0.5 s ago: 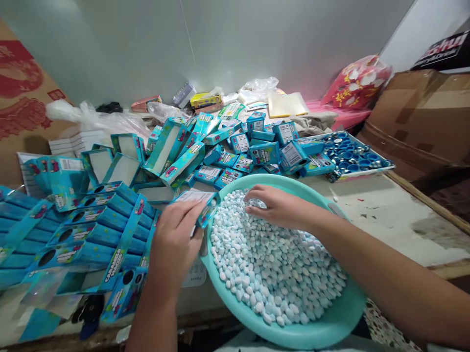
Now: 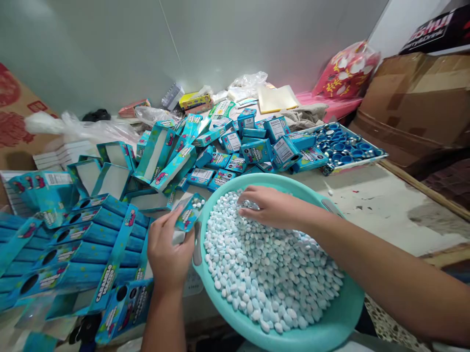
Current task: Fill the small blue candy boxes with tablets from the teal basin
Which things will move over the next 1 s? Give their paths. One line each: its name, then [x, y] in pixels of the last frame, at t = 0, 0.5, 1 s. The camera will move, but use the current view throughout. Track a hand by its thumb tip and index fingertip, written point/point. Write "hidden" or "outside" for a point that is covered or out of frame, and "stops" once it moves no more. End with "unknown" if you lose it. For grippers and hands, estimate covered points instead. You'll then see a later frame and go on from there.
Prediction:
small blue candy box: [187, 212] [163, 233] [163, 233]
left hand: [191, 222]/[183, 208] [143, 236]/[115, 233] [92, 266]/[80, 264]
right hand: [238, 210]/[238, 206] [240, 217]/[238, 211] [243, 223]/[237, 213]

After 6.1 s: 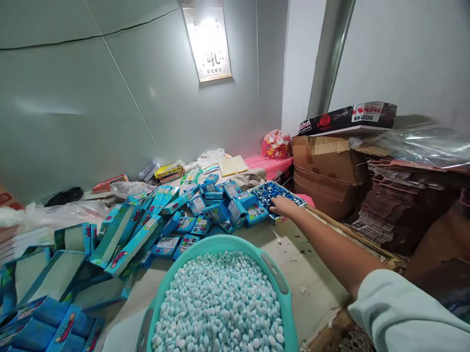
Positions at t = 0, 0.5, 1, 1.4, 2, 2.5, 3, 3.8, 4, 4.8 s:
handful of round blue caps: hidden hidden [183, 308] outside [190, 300] [195, 313] stops
right hand: [270, 209]/[272, 205] [264, 203]/[268, 208] [162, 291]/[184, 289] [142, 342]/[164, 339] [174, 309]/[187, 313] [188, 322]/[191, 325] [195, 320]/[191, 326] [198, 316]/[192, 322] [199, 309]/[193, 314] [197, 313]/[191, 321]

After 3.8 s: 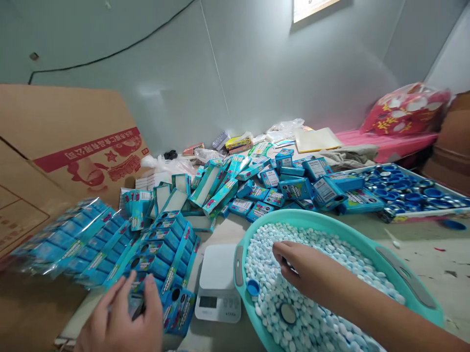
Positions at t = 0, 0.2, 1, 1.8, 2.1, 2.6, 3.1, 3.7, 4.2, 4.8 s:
handful of round blue caps: [289, 264] [288, 259] [290, 261] [290, 257] [290, 257] [290, 260] [290, 266] [283, 288] [288, 285] [294, 281]
round blue cap: [253, 288] [251, 286] hidden [134, 265] [134, 265] hidden hidden hidden hidden hidden
round blue cap with silver top: [288, 313] [288, 313] [288, 313] [288, 313] [282, 314] [131, 258] [137, 256] hidden hidden hidden
round blue cap: hidden hidden hidden hidden hidden hidden hidden [270, 284] [130, 238] hidden
left hand: [154, 279]/[138, 271] [245, 293]/[251, 276] [144, 262]/[135, 262] [246, 289]/[241, 269] [285, 318]/[287, 309] [141, 248]/[140, 250] [146, 252]/[146, 252] [281, 290]/[278, 279] [147, 230]/[143, 238] [158, 233]/[149, 234]
right hand: [287, 265]/[283, 267] [289, 260]/[284, 262] [288, 262]/[285, 266] [289, 260]/[283, 260] [287, 260]/[282, 261] [288, 261]/[283, 265] [285, 265]/[283, 272] [285, 288]/[286, 293] [283, 281]/[274, 272] [284, 281]/[280, 279]

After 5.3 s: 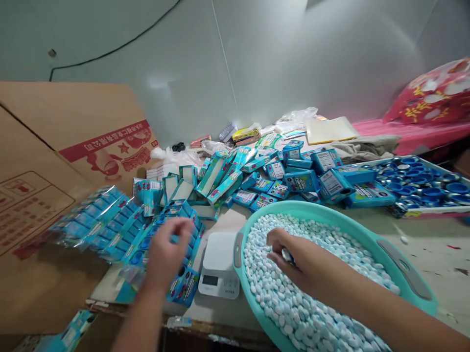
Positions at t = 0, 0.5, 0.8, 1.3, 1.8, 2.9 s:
handful of round blue caps: [287, 255] [299, 239] [307, 228] [304, 233] hidden hidden
round blue cap: hidden [295, 266] [157, 210] [162, 215] hidden hidden
left hand: [190, 224]/[190, 223] [287, 277]/[295, 275] [170, 207]/[168, 211] [175, 210]/[169, 214] [299, 262]/[293, 243] [179, 201]/[175, 204]
right hand: [273, 252]/[274, 252] [269, 230]/[273, 240] [287, 217]/[284, 219] [281, 222]/[278, 224] [285, 228]/[279, 249] [297, 228]/[274, 223]

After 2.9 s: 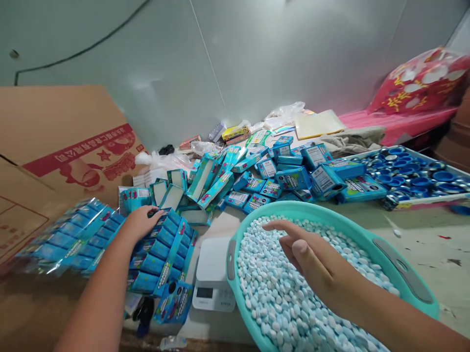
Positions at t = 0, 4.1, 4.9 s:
small blue candy box: [174, 302] [208, 249] [206, 250]
left hand: [166, 212]/[162, 215] [185, 260]/[201, 243] [210, 263]/[187, 242]
right hand: [289, 242]/[265, 232] [287, 281]/[280, 253] [280, 274]/[277, 250]

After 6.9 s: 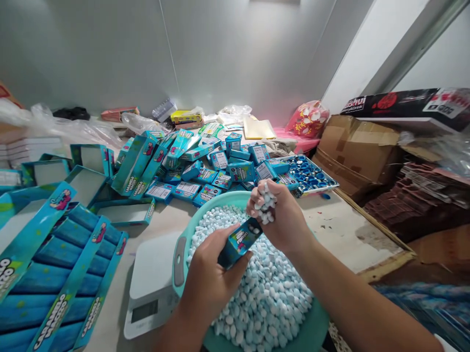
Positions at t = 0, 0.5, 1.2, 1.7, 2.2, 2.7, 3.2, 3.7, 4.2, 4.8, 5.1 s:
small blue candy box: [240, 242] [225, 237] [138, 262] [138, 261] [139, 260] [159, 246] [142, 250] stops
handful of pale blue tablets: [264, 202] [275, 194] hidden hidden hidden hidden hidden hidden hidden hidden hidden
left hand: [247, 252]/[243, 228] [229, 252]/[215, 226] [99, 287]/[117, 241] [67, 273]/[118, 244] [141, 269]/[137, 255] [160, 256]/[174, 241] [152, 255]/[137, 242] [91, 266]/[124, 238] [66, 270]/[115, 239] [63, 275]/[116, 241] [119, 266]/[122, 239]
right hand: [264, 180]/[263, 193] [273, 180]/[276, 193] [237, 246]/[233, 241] [239, 239]/[240, 243] [237, 235]/[236, 236] [236, 230]/[234, 231] [236, 230]/[235, 232] [235, 242]/[237, 237] [235, 243]/[238, 240] stops

